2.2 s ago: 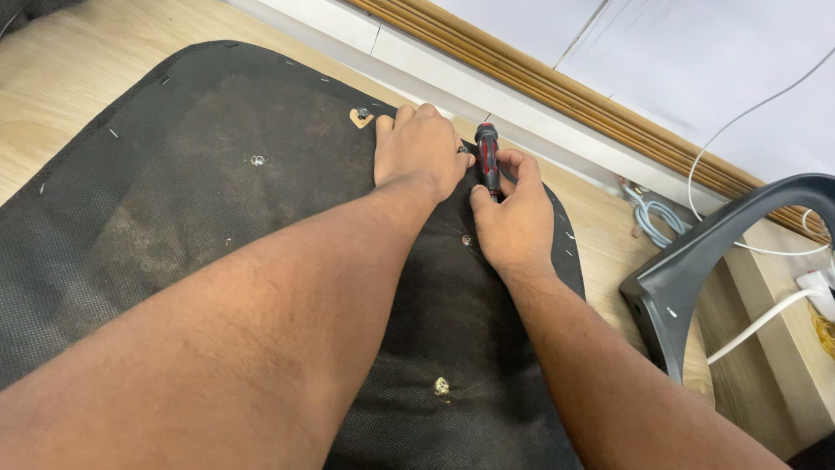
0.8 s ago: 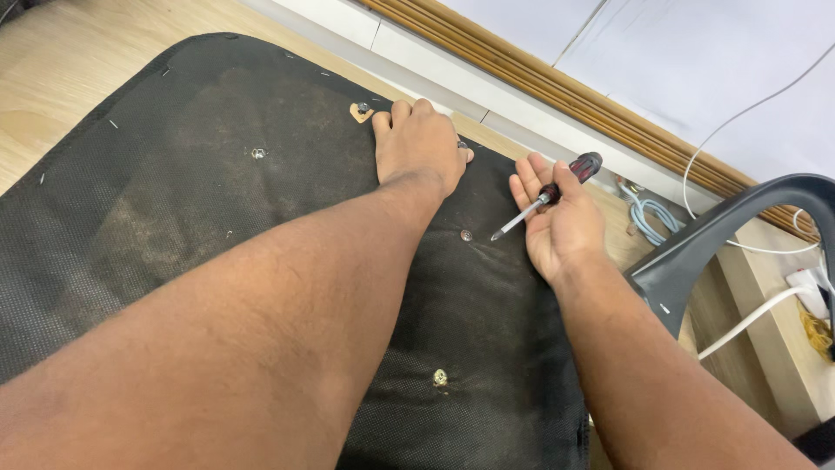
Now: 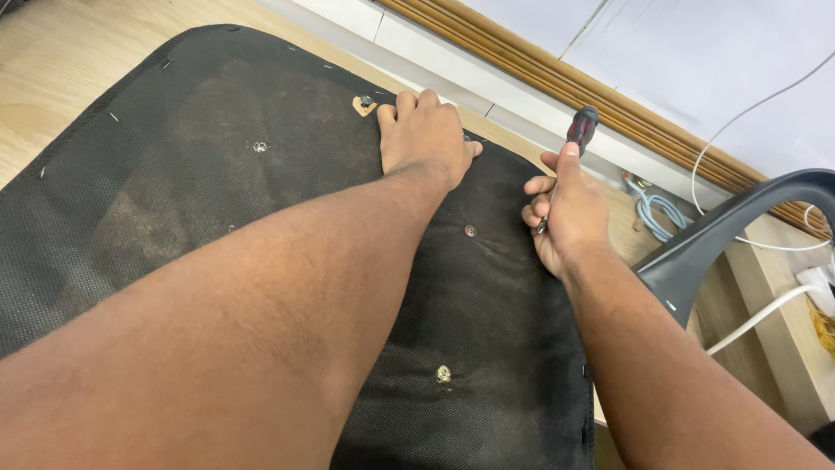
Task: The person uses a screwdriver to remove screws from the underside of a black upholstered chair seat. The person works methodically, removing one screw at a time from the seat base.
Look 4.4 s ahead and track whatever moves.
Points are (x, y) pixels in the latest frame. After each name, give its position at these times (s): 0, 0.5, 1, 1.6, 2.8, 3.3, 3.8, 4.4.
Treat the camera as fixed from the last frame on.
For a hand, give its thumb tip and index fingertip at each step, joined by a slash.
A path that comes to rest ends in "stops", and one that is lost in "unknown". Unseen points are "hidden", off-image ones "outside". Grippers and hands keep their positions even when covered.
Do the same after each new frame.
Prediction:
red and black screwdriver: (569, 154) (547, 141) (588, 147) (593, 127) (588, 123) (585, 120) stops
left hand: (477, 149)/(444, 129) (472, 150)/(456, 141) (474, 146)/(471, 147) (476, 153)/(459, 147) (476, 151)/(466, 149) (484, 144)/(466, 135) (477, 148)/(473, 140) (481, 150)/(464, 130)
right hand: (576, 147)/(544, 159) (561, 153)/(536, 162) (553, 155)/(540, 159) (526, 163)/(531, 156) (519, 162)/(525, 153) (518, 160)/(524, 151) (516, 160)/(524, 147) (514, 163)/(518, 153)

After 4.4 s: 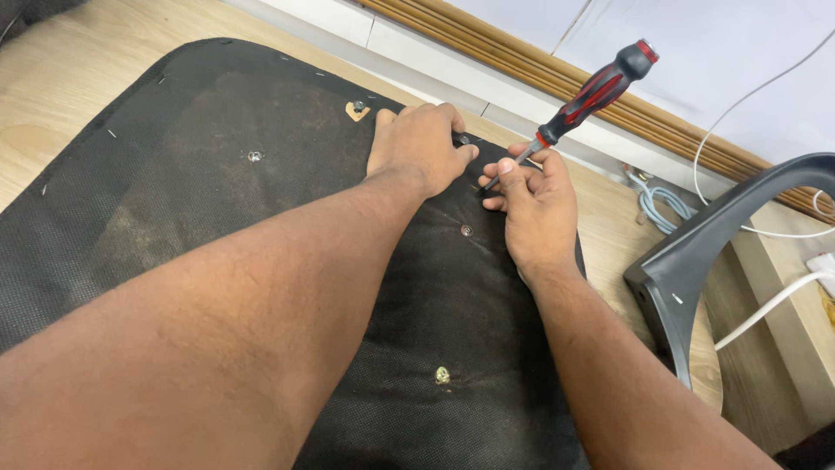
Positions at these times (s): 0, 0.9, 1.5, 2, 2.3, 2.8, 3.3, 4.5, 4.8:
left hand: (472, 152)/(455, 132) (469, 152)/(451, 146) (458, 148)/(458, 140) (464, 151)/(458, 140) (466, 150)/(453, 153) (466, 149)/(457, 151) (462, 149)/(458, 147) (465, 147)/(457, 145) (472, 150)/(451, 148)

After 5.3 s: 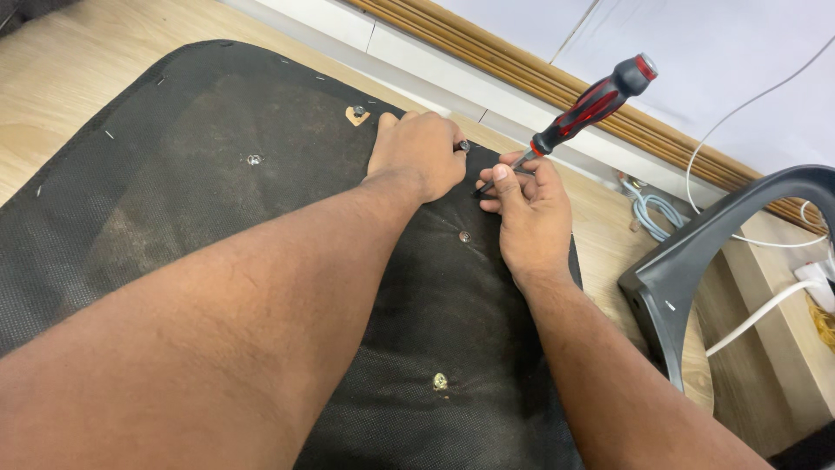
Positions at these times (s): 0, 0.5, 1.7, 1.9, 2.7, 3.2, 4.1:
red and black screwdriver: (565, 125) (565, 124) (566, 123) (565, 123) (564, 122) (568, 128) (555, 145)
left hand: (461, 154)/(457, 153) (462, 153)/(457, 153) (470, 155)/(456, 155) (474, 157)/(455, 150) (474, 152)/(458, 153) (470, 207)/(466, 193) (471, 237)/(458, 228)
right hand: (501, 167)/(502, 160) (501, 167)/(500, 160) (502, 165)/(502, 158) (502, 166)/(502, 159) (502, 165)/(502, 159) (503, 169)/(504, 163) (492, 200)/(491, 193)

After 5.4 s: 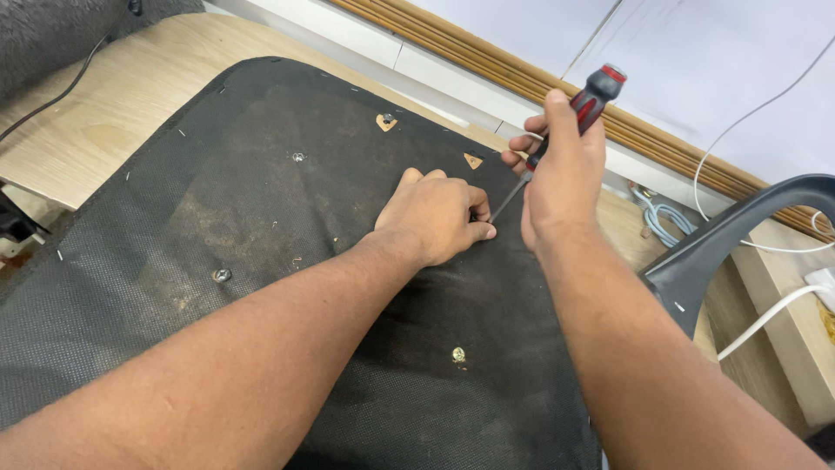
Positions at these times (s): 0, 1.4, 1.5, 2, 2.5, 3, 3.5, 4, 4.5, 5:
red and black screwdriver: (553, 141) (548, 147) (551, 163) (559, 172) (558, 161) (551, 159) (549, 157) (551, 153) (545, 145) (546, 146)
right hand: (559, 94)/(550, 108) (561, 72)/(564, 99) (575, 65)/(571, 112) (606, 97)/(609, 136) (616, 52)/(604, 89) (600, 63)/(585, 103) (614, 63)/(581, 118) (636, 48)/(599, 70) (499, 189)/(491, 187) (504, 196)/(504, 192)

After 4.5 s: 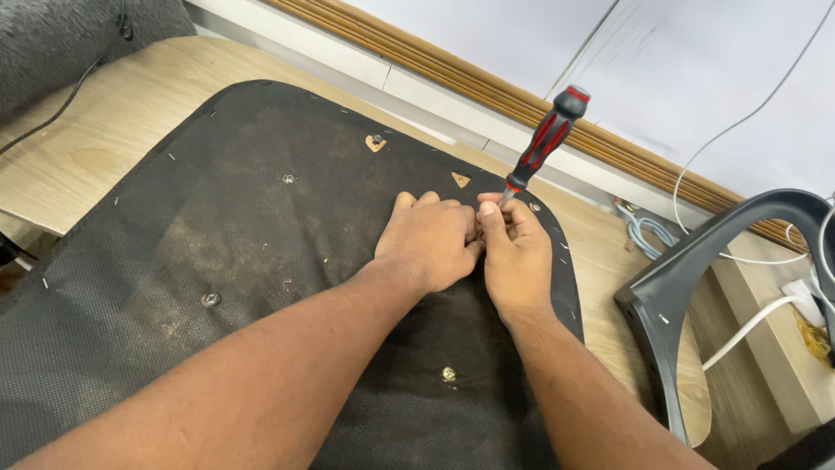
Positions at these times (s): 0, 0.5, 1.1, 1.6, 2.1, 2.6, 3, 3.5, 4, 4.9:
red and black screwdriver: (528, 163) (530, 164) (541, 172) (528, 172) (537, 186) (531, 187) (534, 168) (535, 165) (541, 165) (526, 162)
right hand: (486, 206)/(478, 204) (490, 213)/(490, 209) (530, 153)/(561, 133) (525, 114)/(537, 136) (557, 107)/(569, 144) (556, 95)/(550, 135) (482, 203)/(485, 206) (486, 210)/(483, 209) (493, 212)/(487, 197) (483, 214)/(486, 207)

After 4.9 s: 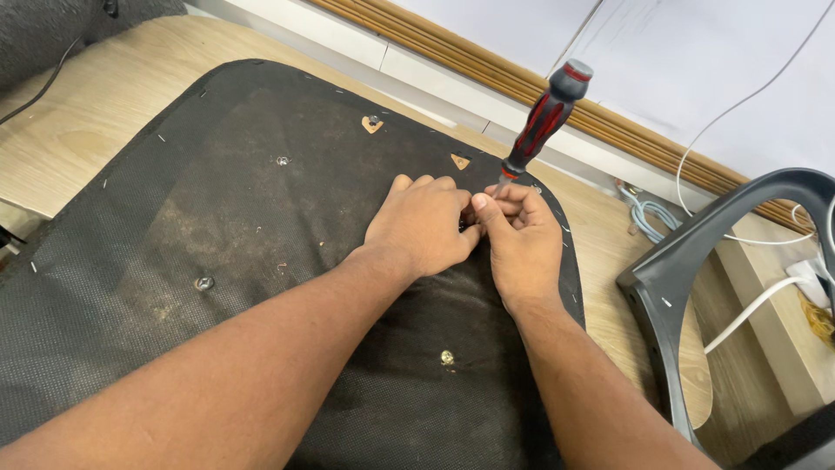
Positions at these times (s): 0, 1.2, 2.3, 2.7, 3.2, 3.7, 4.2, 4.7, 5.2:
red and black screwdriver: (527, 144) (536, 140) (537, 137) (549, 145) (503, 130) (538, 135) (553, 148) (533, 135) (535, 135)
left hand: (480, 229)/(462, 221) (480, 230)/(460, 222) (461, 212)/(457, 212) (481, 219)/(473, 219) (478, 217)/(469, 212) (480, 229)/(474, 215) (478, 234)/(469, 219) (479, 227)/(470, 215) (480, 226)/(473, 218)

